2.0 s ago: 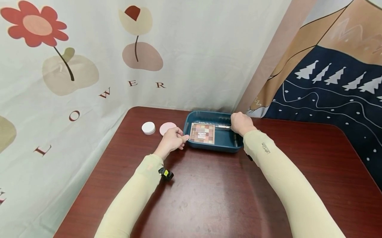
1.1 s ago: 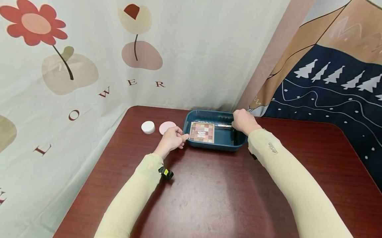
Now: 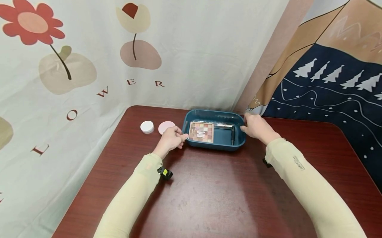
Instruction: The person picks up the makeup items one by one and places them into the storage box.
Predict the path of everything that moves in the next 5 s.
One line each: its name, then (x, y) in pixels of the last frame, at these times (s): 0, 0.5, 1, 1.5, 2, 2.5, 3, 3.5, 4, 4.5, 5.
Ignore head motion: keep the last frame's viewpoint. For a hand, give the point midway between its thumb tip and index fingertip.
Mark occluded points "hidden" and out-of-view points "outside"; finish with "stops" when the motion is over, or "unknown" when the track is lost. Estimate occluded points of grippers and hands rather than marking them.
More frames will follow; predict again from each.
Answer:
left hand: (180, 137) (180, 136) (180, 137) (180, 137) (180, 137) (172, 130) (167, 127) stops
right hand: (238, 125) (239, 133) (238, 139) stops

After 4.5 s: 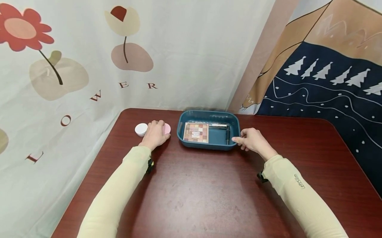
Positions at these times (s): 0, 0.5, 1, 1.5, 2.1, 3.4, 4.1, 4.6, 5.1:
round pink compact: (165, 129) (166, 129) (166, 127) (168, 124) (173, 121) (192, 124) (205, 129) (213, 132) (216, 133)
left hand: (161, 130) (160, 130) (161, 127) (163, 124) (169, 122) (188, 125) (201, 130) (210, 132) (213, 133)

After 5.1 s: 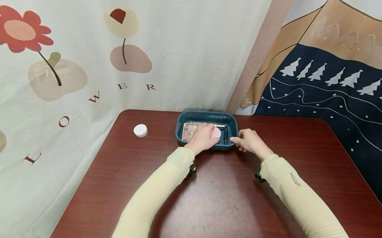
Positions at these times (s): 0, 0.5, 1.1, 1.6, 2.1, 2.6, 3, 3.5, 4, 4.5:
left hand: (211, 133) (214, 132) (217, 130) (218, 132) (217, 129) (216, 128) (212, 125) (205, 122) (197, 121) (185, 119)

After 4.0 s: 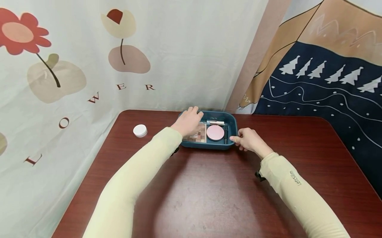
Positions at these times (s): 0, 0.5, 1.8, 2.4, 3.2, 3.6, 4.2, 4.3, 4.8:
small white round jar: (140, 131) (140, 131) (140, 131) (141, 130) (143, 130) (144, 129) (149, 124) (151, 123) (159, 119)
left hand: (196, 121) (184, 119) (157, 122) (146, 125) (139, 128) (139, 127) (144, 123) (146, 122) (156, 117)

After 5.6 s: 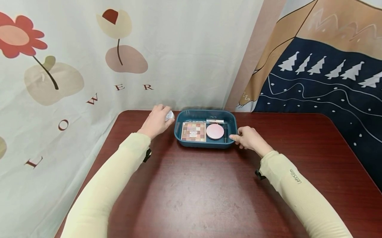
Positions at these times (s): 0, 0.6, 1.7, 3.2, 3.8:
small white round jar: (169, 116) (177, 116) (187, 120) (190, 125) (189, 126)
left hand: (167, 114) (175, 115) (186, 118) (188, 125) (186, 123)

